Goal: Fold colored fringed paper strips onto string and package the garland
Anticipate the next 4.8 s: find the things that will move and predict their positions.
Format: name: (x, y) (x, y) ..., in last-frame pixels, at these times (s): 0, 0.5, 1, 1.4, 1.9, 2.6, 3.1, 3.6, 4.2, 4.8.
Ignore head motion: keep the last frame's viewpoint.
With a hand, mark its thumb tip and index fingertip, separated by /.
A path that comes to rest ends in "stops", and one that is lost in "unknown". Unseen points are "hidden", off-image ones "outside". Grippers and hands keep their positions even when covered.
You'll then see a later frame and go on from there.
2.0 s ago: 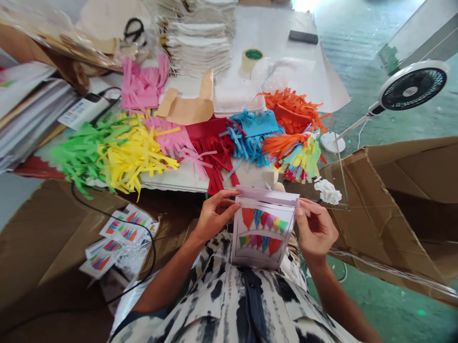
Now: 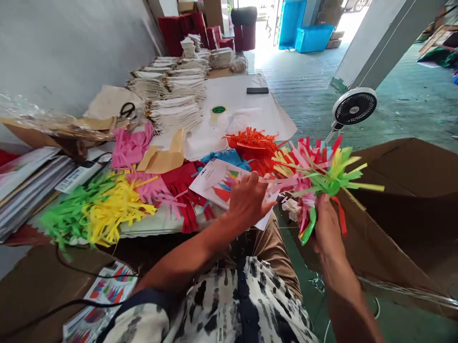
printed tassel garland package: (233, 191) (223, 185) (223, 174) (234, 168) (227, 160) (242, 191) (255, 210) (248, 208) (228, 195) (253, 259)
multicolored fringed garland bundle: hidden (279, 190) (273, 205) (268, 219) (247, 235) hidden hidden hidden hidden (256, 230)
left hand: (271, 198)/(267, 178) (256, 202)/(254, 199) (257, 202)/(256, 205) (241, 203)/(233, 194) (214, 175)/(225, 171) (236, 202)/(238, 194) (244, 207)/(248, 201) (235, 206)/(240, 199) (205, 195)/(215, 187) (187, 329)/(169, 235)

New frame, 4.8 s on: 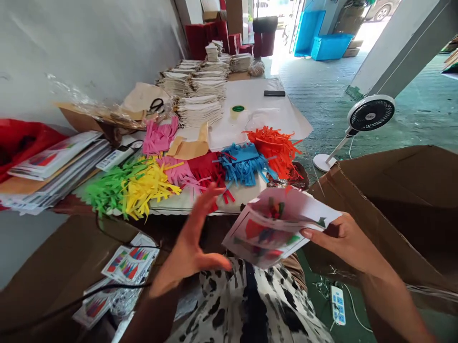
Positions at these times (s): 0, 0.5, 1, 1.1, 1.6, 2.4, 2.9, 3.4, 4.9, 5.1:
printed tassel garland package: (272, 231) (247, 239) (250, 243) (248, 242) (249, 244) (253, 244) (249, 244) (248, 247) stops
multicolored fringed garland bundle: (276, 207) hidden hidden hidden hidden hidden (243, 222) hidden hidden hidden
left hand: (225, 265)/(209, 197) (257, 248)/(255, 236) (244, 241)/(242, 223) (243, 240)/(241, 224) (249, 243)/(242, 236) (235, 238)/(229, 212) (226, 217)/(229, 220) (232, 213)/(234, 213) (233, 223)/(235, 219) (235, 223)/(237, 220)
right hand: (301, 237)/(296, 228) (260, 243)/(252, 223) (285, 220)/(286, 199) (278, 224)/(283, 199) (271, 228)/(280, 215) (280, 231)/(280, 223) (284, 225)/(278, 225) (274, 222)/(271, 223) (267, 224)/(263, 222) (272, 226)/(264, 221)

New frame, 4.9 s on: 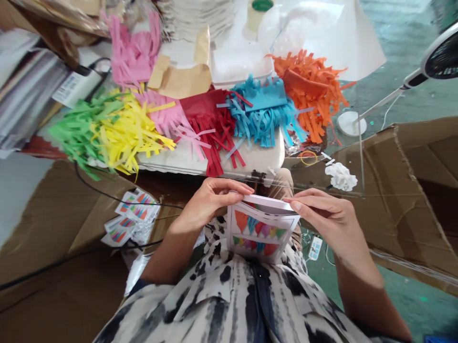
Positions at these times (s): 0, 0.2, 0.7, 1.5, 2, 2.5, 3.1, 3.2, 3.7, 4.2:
left hand: (245, 198)/(248, 194) (247, 198)/(249, 193) (251, 193)/(253, 191) (255, 200)/(265, 197) (260, 202)/(251, 187) (252, 200)/(246, 194) (239, 192)/(244, 187) (250, 205)/(253, 193) (260, 215)/(265, 198) (269, 219)/(279, 205)
right hand: (292, 206)/(286, 202) (296, 208)/(287, 201) (305, 217)/(287, 201) (302, 221)/(293, 212) (266, 203)/(249, 196) (264, 203)/(249, 200) (274, 211)/(264, 196) (276, 212)/(263, 202) (284, 214)/(277, 206) (288, 217)/(283, 209)

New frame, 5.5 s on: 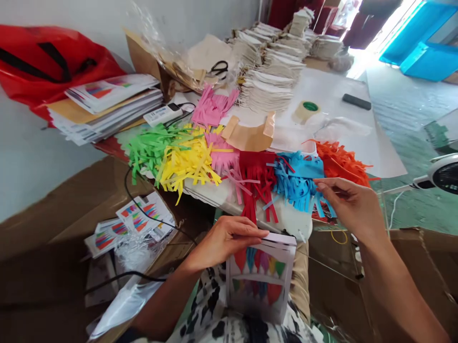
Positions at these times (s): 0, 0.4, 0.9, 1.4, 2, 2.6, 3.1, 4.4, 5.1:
printed tassel garland package: (260, 274) (262, 266) (288, 208) (295, 200) (321, 204) stops
tan sticker backing sheet: (249, 135) (249, 135) (249, 135) (240, 128) (335, 212) (325, 289) outside (357, 265) (353, 266)
left hand: (263, 241)/(271, 234) (258, 232)/(263, 221) (298, 163)/(284, 161) (269, 129)/(264, 128) (343, 182)/(331, 149) (343, 272)/(348, 239) outside (409, 280)/(383, 269) (408, 272)/(375, 274)
right hand: (318, 184)/(314, 181) (298, 162)/(295, 158) (308, 169)/(302, 158) (328, 166)/(335, 158) (387, 204)/(368, 180) (363, 295)/(350, 290) outside (391, 284)/(406, 275) (382, 286)/(398, 285)

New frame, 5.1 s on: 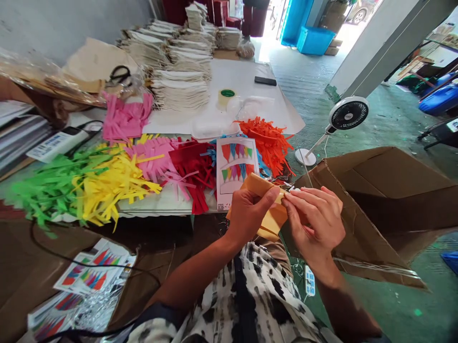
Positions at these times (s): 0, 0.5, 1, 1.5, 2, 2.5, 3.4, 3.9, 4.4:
printed tassel garland package: (237, 168) (237, 168) (237, 168) (237, 173) (242, 184) (255, 249) (255, 260) stops
tan sticker backing sheet: (263, 202) (235, 187) (153, 154) stops
left hand: (284, 187)/(279, 200) (226, 164)/(223, 177) (185, 130)/(173, 122) (237, 149)/(226, 132) (250, 160)/(239, 144) (260, 234)/(258, 213) (261, 237)/(265, 225) stops
right hand: (286, 206)/(284, 199) (304, 212)/(312, 210) (261, 170)/(264, 169) (242, 141)/(244, 131) unknown

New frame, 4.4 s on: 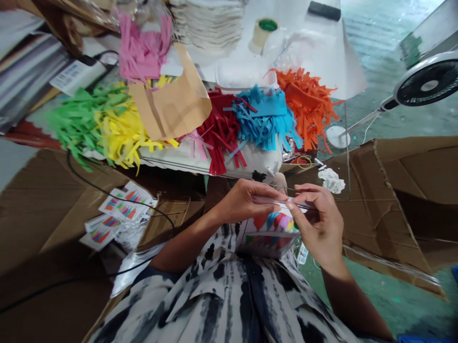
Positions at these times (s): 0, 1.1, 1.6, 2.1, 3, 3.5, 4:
printed tassel garland package: (269, 230) (389, 184) hidden hidden hidden hidden hidden
tan sticker backing sheet: (172, 100) (172, 100) (172, 100) (172, 99) (193, 69) (190, 66) (192, 62)
left hand: (283, 212)/(288, 200) (268, 181)/(277, 168) (191, 134)/(193, 141) (210, 115)/(192, 102) (193, 60)/(178, 46) (202, 86)/(202, 75) (281, 111)/(289, 111)
right hand: (288, 205)/(294, 200) outside unknown

